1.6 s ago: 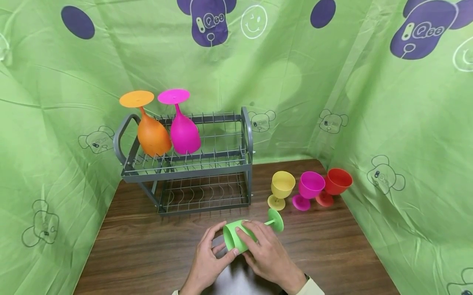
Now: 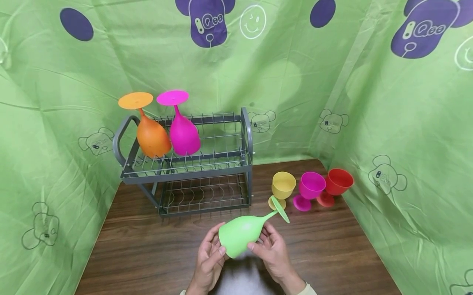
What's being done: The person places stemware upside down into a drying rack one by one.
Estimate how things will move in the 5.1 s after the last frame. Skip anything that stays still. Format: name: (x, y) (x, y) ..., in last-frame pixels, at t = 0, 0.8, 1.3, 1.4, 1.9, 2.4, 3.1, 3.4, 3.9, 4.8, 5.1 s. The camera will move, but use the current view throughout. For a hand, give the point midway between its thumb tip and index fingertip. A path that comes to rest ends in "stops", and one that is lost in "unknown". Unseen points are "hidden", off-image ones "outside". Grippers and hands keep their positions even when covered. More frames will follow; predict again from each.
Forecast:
green plastic goblet: (248, 230) (251, 209) (252, 171) (250, 164) (239, 139) (226, 119) (217, 122) (216, 125) stops
left hand: (223, 238) (195, 228) (159, 210) (153, 208) (141, 199) (140, 192) (141, 192) (140, 192) (140, 192) (135, 197) (141, 202)
right hand: (250, 234) (254, 210) (254, 172) (253, 165) (240, 139) (225, 117) (215, 121) (214, 124) (214, 126) (222, 119) (240, 125)

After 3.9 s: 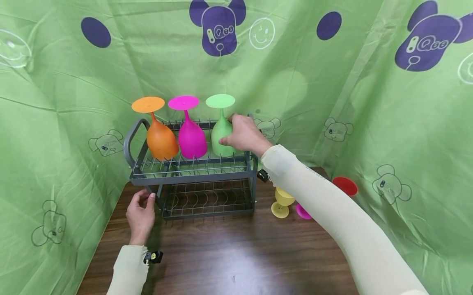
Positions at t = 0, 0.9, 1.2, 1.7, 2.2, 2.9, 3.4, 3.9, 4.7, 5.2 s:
yellow plastic goblet: (283, 198) (283, 198) (283, 198) (283, 198) (283, 198) (283, 198) (283, 198) (292, 193) (289, 196) (288, 205)
left hand: (147, 193) (142, 197) (148, 202) (168, 211) (191, 218) (210, 234) (214, 238) (215, 240) (210, 238) (211, 237)
right hand: (222, 131) (230, 124) (247, 131) (272, 159) (284, 186) (296, 199) (291, 199) (289, 198) (286, 201) (281, 207)

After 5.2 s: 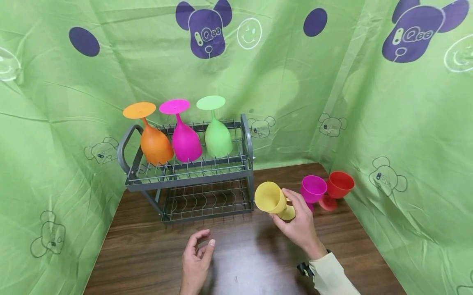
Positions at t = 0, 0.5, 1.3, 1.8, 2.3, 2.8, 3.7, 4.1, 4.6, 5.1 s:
yellow plastic goblet: (273, 201) (261, 212) (242, 232) (243, 232) (246, 229) (243, 220) (245, 226) (245, 227) (237, 222) (221, 220)
left hand: (209, 238) (219, 236) (228, 235) (230, 236) (229, 235) (223, 233) (227, 239) (226, 239) (210, 234) (174, 224)
right hand: (277, 205) (265, 216) (242, 238) (241, 240) (247, 235) (256, 226) (251, 228) (249, 229) (243, 222) (224, 218)

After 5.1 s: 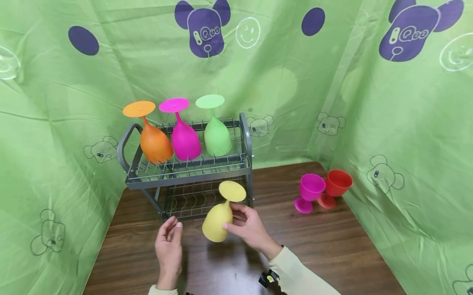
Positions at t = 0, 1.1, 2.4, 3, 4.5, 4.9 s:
yellow plastic goblet: (220, 217) (187, 206) (174, 202) stops
left hand: (173, 222) (143, 196) (143, 196) (143, 195) (180, 219) (197, 225)
right hand: (223, 216) (186, 206) (172, 202) (174, 201) (256, 203) (293, 198)

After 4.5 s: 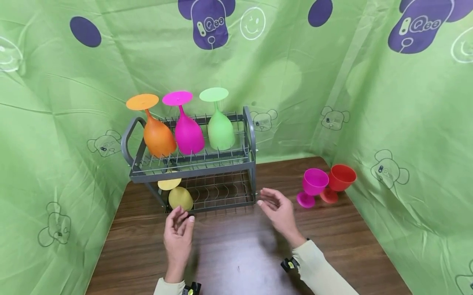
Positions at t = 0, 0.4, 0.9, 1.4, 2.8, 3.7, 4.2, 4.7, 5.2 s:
magenta plastic goblet: (313, 185) (313, 185) (313, 185) (315, 185) (301, 188) (273, 207) (263, 216) (255, 220) (254, 220)
left hand: (183, 214) (200, 220) (215, 227) (216, 228) (218, 228) (229, 229) (238, 228) stops
right hand: (259, 198) (296, 193) (324, 194) (321, 191) (306, 191) (275, 212) (261, 223) (250, 229) (249, 230)

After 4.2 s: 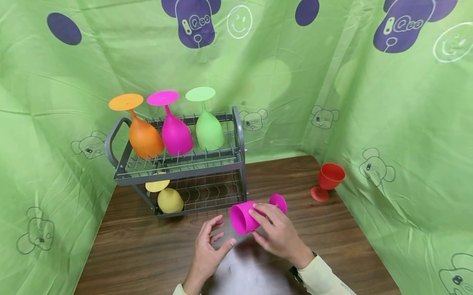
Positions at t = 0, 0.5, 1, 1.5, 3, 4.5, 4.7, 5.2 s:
magenta plastic goblet: (251, 216) (244, 220) (242, 220) (241, 218) (235, 218) (199, 201) (197, 197) (195, 192)
left hand: (227, 229) (227, 228) (226, 229) (224, 227) (215, 230) (140, 208) (138, 202) (139, 195)
right hand: (251, 223) (239, 230) (238, 231) (246, 224) (238, 218) (197, 201) (195, 197) (192, 191)

